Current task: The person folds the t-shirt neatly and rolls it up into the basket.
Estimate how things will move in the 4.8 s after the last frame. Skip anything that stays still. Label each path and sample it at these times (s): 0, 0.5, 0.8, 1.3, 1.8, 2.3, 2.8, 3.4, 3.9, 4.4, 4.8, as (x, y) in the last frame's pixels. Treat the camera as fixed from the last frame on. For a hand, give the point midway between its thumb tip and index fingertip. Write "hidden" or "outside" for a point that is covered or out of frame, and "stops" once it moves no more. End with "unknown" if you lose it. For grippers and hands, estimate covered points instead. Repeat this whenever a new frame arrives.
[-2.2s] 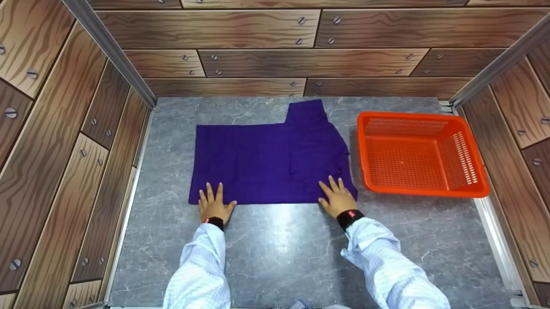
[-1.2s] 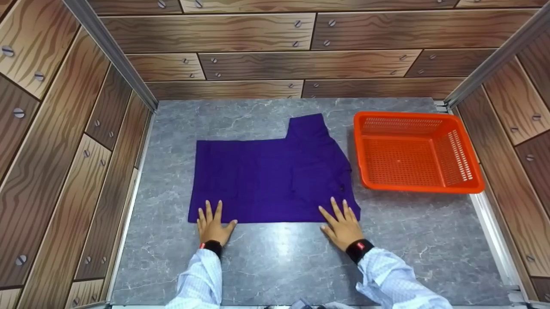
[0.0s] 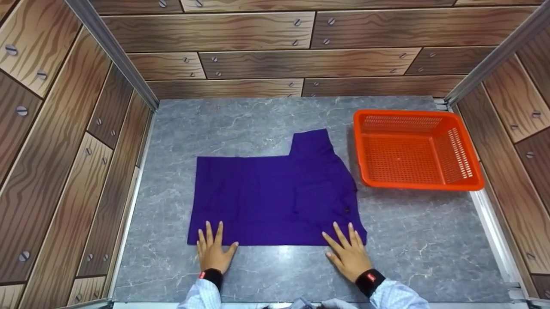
purple t-shirt: (277, 201) (277, 202) (277, 202) (277, 202) (276, 201) (277, 202) (276, 205) (275, 206) (274, 214) stops
left hand: (239, 235) (227, 215) (220, 194) (215, 183) (220, 176) (211, 174) (218, 199) (216, 191) (207, 206) (213, 209) (244, 209)
right hand: (331, 245) (330, 217) (336, 180) (345, 171) (339, 165) (338, 164) (340, 169) (343, 173) (353, 198) (349, 209) (332, 203)

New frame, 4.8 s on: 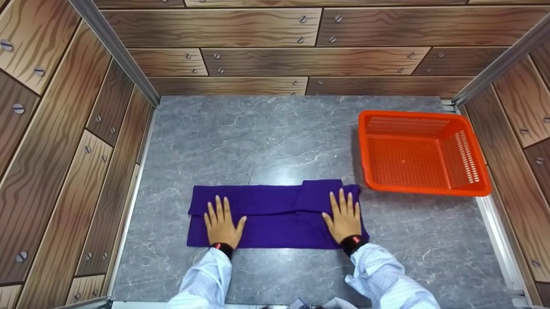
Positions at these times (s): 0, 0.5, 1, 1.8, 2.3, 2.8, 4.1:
right hand: (334, 205) (332, 198) (329, 177) (327, 191) (329, 228) (325, 242) (323, 210)

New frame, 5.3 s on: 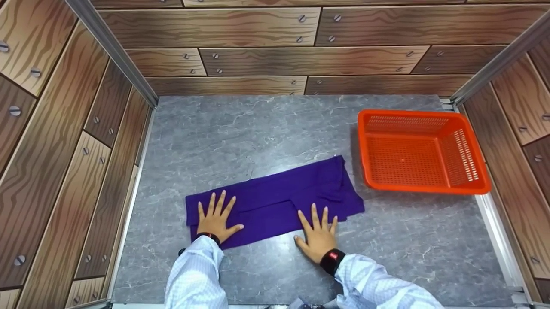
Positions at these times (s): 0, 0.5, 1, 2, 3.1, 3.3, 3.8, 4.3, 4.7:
purple t-shirt: (273, 205) (272, 202) (271, 198) (277, 192) (288, 188) (288, 187) (290, 186) (296, 185) (296, 185)
right hand: (304, 226) (304, 215) (304, 207) (311, 193) (295, 207) (297, 206) (304, 202) (307, 201) (303, 217)

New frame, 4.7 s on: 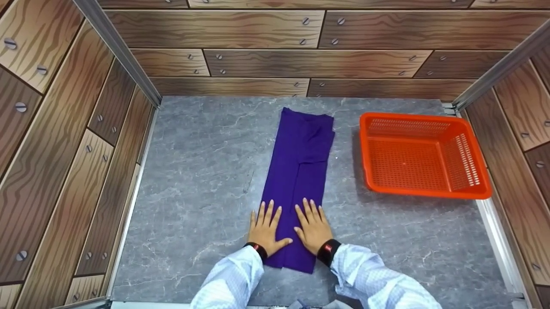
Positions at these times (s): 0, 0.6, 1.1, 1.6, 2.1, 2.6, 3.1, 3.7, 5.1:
purple t-shirt: (297, 186) (300, 185) (300, 185) (300, 183) (300, 175) (300, 171) (300, 171) (300, 172) (300, 182)
right hand: (303, 219) (315, 217) (309, 237) (309, 236) (310, 225) (310, 220) (324, 210) (333, 218) (336, 244)

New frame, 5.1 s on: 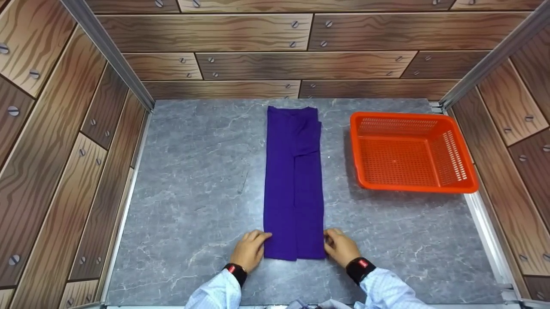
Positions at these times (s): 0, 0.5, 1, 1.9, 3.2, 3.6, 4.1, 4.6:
purple t-shirt: (294, 181) (294, 181) (294, 181) (292, 170) (293, 168) (293, 173) stops
left hand: (276, 241) (280, 239) (279, 235) (281, 204) (274, 199) (271, 200) (284, 204) (279, 204)
right hand: (330, 241) (324, 235) (325, 234) (324, 206) (326, 200) (329, 202) (315, 201) (319, 203)

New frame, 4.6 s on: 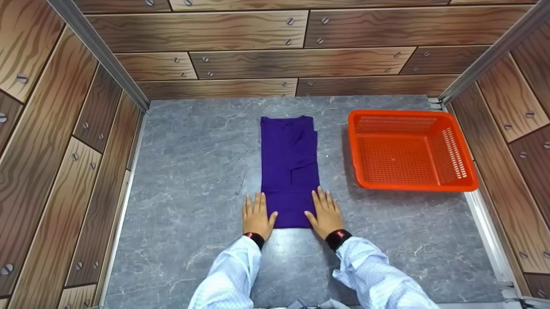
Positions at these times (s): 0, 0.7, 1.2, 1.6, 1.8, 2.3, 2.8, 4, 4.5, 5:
purple t-shirt: (290, 173) (290, 174) (290, 174) (290, 174) (290, 176) (291, 187) (291, 196) (291, 187) (291, 185) (291, 180)
left hand: (277, 204) (271, 207) (272, 217) (272, 223) (272, 224) (271, 238) (271, 249) (269, 217) (274, 219) (282, 209)
right hand: (318, 203) (329, 207) (327, 217) (327, 220) (327, 220) (327, 235) (327, 246) (330, 222) (328, 213) (332, 211)

